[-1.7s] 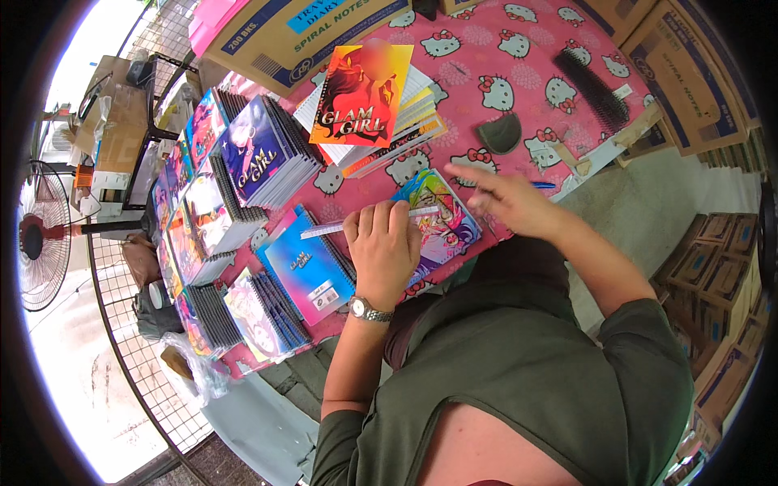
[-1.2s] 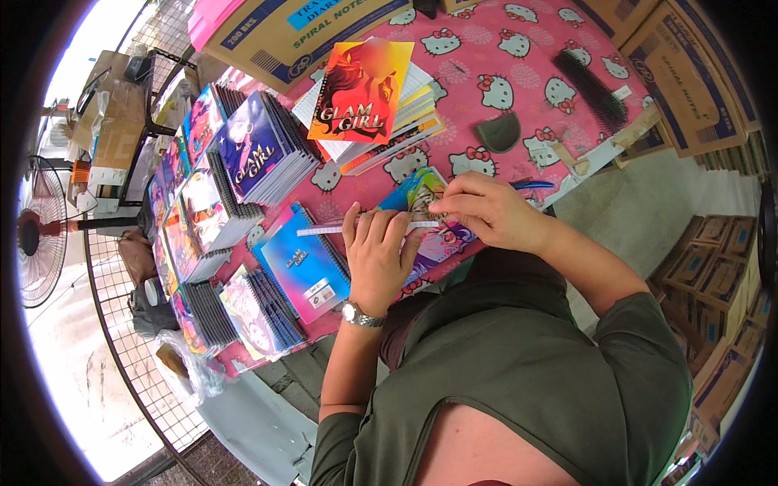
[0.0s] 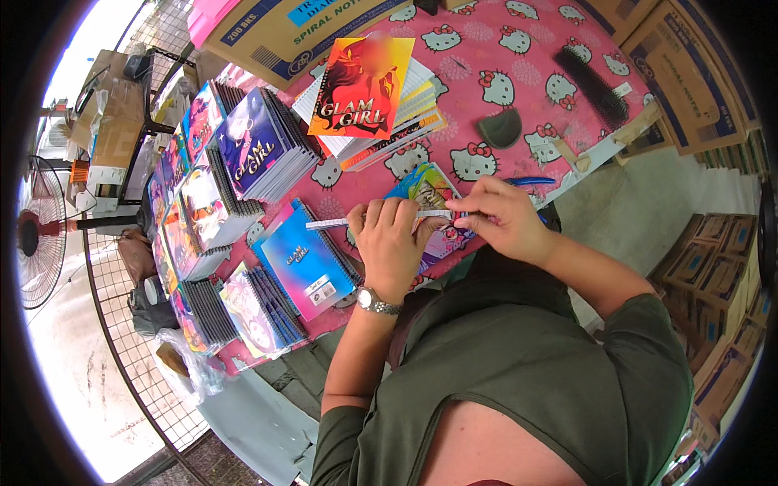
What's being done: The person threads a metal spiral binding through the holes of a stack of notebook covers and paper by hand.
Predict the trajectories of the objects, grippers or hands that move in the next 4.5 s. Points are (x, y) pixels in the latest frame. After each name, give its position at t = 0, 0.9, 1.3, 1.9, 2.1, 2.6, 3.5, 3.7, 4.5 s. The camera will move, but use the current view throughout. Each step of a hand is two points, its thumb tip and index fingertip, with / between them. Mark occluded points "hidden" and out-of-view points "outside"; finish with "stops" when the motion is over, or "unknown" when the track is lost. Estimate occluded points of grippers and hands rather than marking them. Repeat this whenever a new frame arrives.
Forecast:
blue and pink Glam Girl notebook: (378, 219) (378, 209) (380, 209) (381, 214) (379, 221) (389, 236) (394, 233) (392, 234) (407, 241)
dark green rubber pad: (500, 128) (500, 128) (500, 128) (500, 128) (487, 145) (467, 225) (442, 222) (438, 231) (405, 230)
black spiral coil: (462, 215) (457, 211) (463, 208) (450, 223) (443, 224) (470, 245) (476, 244) (495, 246) (468, 247)
left hand: (437, 218)/(414, 210) (434, 212)/(430, 201) (431, 213)/(429, 198) (446, 234)/(438, 215) (430, 237)/(415, 217) (433, 248)/(415, 229) (433, 246)/(411, 228) (414, 246)/(391, 228) (393, 250)/(375, 232)
right hand: (465, 218)/(448, 199) (465, 213)/(455, 202) (461, 211)/(452, 197) (474, 145)/(480, 126) (479, 163)/(477, 139) (477, 253)/(438, 233) (468, 249)/(429, 230) (452, 250)/(413, 234) (422, 247)/(384, 234)

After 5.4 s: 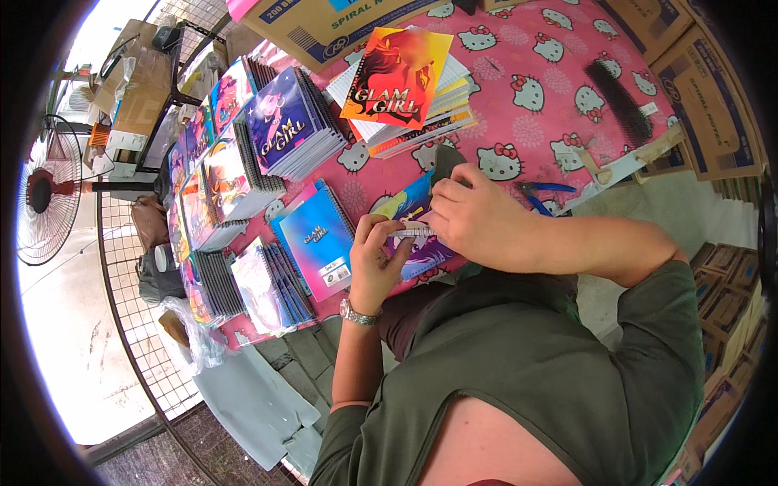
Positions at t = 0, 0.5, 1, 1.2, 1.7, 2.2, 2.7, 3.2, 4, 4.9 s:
blue and pink Glam Girl notebook: (423, 233) (450, 242) (457, 247) (455, 251) (451, 243) (426, 189) (432, 194) (431, 193) (430, 192) (323, 236)
purple and green cartoon notebook: (413, 215) (413, 215) (413, 215) (413, 215) (413, 215) (413, 215) (413, 215) (413, 215) (413, 215) (438, 212)
dark green rubber pad: (446, 165) (446, 165) (436, 214) (434, 218) (426, 227) (502, 123) stops
blue-handled pliers: (539, 194) (539, 194) (539, 194) (539, 194) (539, 194) (529, 190) (419, 256) (407, 260) (431, 271) (554, 182)
black spiral coil: (425, 232) (471, 244) (475, 250) (471, 257) (463, 250) (413, 178) (424, 190) (422, 182) (408, 185) (295, 259)
left hand: (408, 241)/(400, 226) (408, 246)/(399, 229) (414, 250)/(406, 228) (414, 252)/(406, 227) (412, 241)/(396, 219) (386, 227)/(378, 225) (393, 230)/(385, 225) (389, 233)/(380, 223) (387, 239)/(381, 227) (463, 253)/(462, 237)
right hand: (443, 244)/(448, 223) (431, 224)/(430, 208) (456, 257)/(415, 232) (451, 255)/(412, 232) (443, 241)/(407, 218) (528, 197)/(534, 159) (430, 266)/(418, 235) (421, 272)/(410, 242) (411, 267)/(404, 251) (607, 99)/(607, 86)

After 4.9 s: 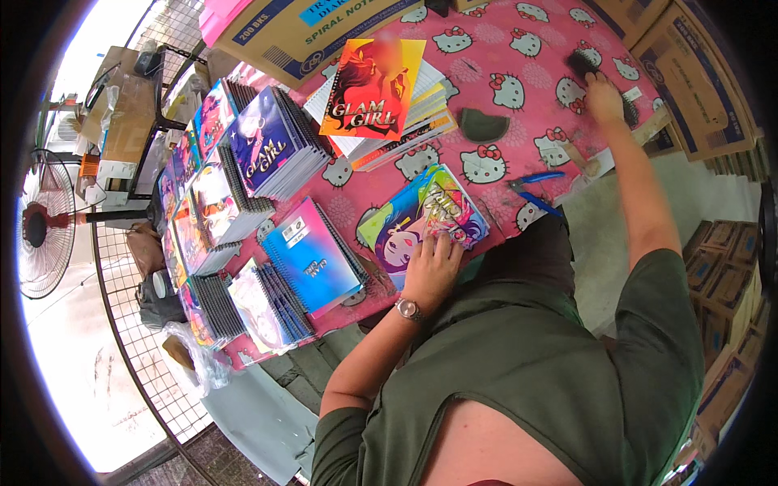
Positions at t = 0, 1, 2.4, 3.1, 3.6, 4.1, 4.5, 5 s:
purple and green cartoon notebook: (423, 224) (380, 222) (386, 229) (374, 220) (393, 229) (394, 227) (395, 231) (407, 235)
dark green rubber pad: (483, 125) (483, 125) (483, 125) (467, 152) (462, 218) (466, 230) (456, 225) (439, 220)
black spiral coil: hidden (461, 211) (464, 219) (446, 225) (474, 244) (498, 245) (501, 243) (493, 246)
left hand: (454, 259)/(452, 243) (426, 225)/(413, 213) (442, 229)/(442, 212) (418, 235)/(407, 221) (437, 250)/(425, 228) (436, 250)/(419, 225) (414, 245)/(395, 226) (425, 248)/(403, 226)
right hand: (588, 88)/(588, 76) (467, 206)/(451, 203) (466, 225)/(454, 198) (467, 171)/(468, 149) (479, 249)/(432, 224) (482, 249)/(437, 227) (463, 244)/(419, 223) (466, 253)/(415, 233)

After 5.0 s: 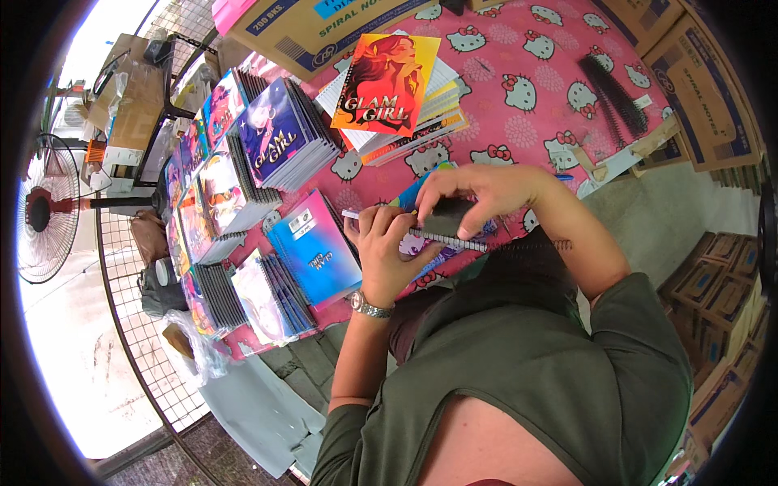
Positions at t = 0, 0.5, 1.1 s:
purple and green cartoon notebook: (415, 231) (418, 235) (435, 225)
dark green rubber pad: (449, 217) (435, 219) (417, 210)
black spiral coil: (501, 245) (486, 244) (475, 224)
left hand: (432, 245)/(411, 222) (413, 241)/(400, 221) (394, 235)/(384, 217)
right hand: (473, 251)/(424, 229) (461, 243)/(414, 223) (441, 233)/(393, 214)

